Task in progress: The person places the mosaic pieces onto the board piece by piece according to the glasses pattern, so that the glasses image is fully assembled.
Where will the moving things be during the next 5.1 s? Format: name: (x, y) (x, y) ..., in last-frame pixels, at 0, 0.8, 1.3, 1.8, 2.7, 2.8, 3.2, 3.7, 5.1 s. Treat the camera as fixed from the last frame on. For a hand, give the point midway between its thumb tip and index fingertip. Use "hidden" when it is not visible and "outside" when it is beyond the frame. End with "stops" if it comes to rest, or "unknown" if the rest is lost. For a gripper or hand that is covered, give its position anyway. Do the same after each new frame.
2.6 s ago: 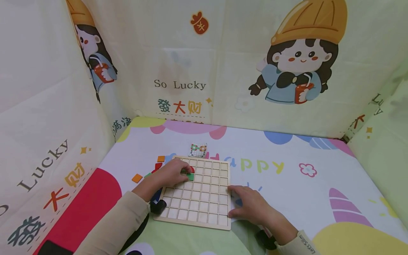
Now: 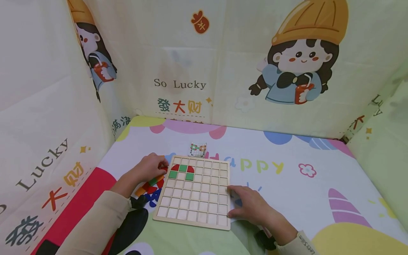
red quarter-circle tile: (164, 169) (164, 168) (167, 171) (167, 177) (170, 183) stops
left hand: (165, 171) (165, 170) (168, 174) (170, 182) (169, 185) (169, 185) (169, 184) (168, 182) (146, 180)

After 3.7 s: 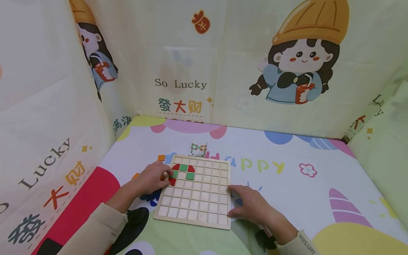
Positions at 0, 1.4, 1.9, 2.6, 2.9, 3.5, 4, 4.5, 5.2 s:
green square tile: hidden (150, 176) (150, 176) (148, 175) (149, 175) (150, 172) (162, 175) (174, 177) (180, 182)
left hand: (169, 182) (147, 179) (148, 179) (146, 178) (145, 179) (147, 177) (159, 177) (173, 180) (178, 185)

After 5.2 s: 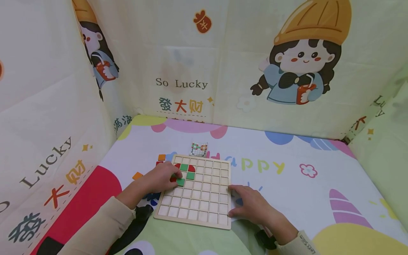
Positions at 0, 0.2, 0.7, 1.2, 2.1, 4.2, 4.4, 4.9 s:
left hand: (179, 185) (179, 185) (177, 182) (162, 175) (157, 173) (149, 173) (148, 173) (157, 171)

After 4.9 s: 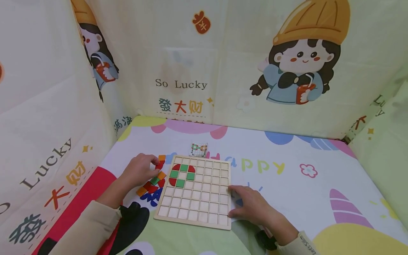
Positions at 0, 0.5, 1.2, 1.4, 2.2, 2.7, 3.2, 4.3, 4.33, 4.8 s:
red quarter-circle tile: (158, 166) (183, 178) (189, 181) stops
left hand: (157, 171) (182, 182) (188, 185) (188, 184) (189, 188) (189, 188) (189, 187) (182, 177) (181, 176) (161, 171)

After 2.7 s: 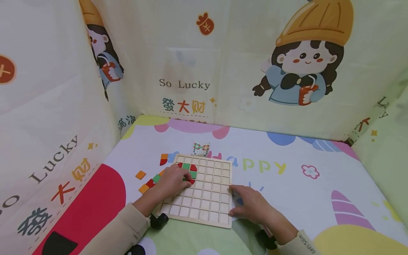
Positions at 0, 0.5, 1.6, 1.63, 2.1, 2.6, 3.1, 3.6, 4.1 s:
left hand: (191, 186) (190, 186) (184, 176) (183, 174) (164, 169) (157, 176) stops

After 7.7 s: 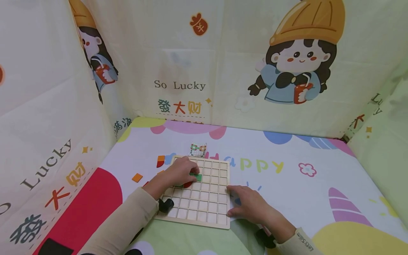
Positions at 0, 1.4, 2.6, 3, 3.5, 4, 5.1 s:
orange square tile: (137, 178) hidden (137, 177) (138, 177) (146, 177) (147, 178) (142, 180)
left hand: (198, 180) (163, 174) (141, 180) (140, 181) (146, 179) (146, 186) (147, 188)

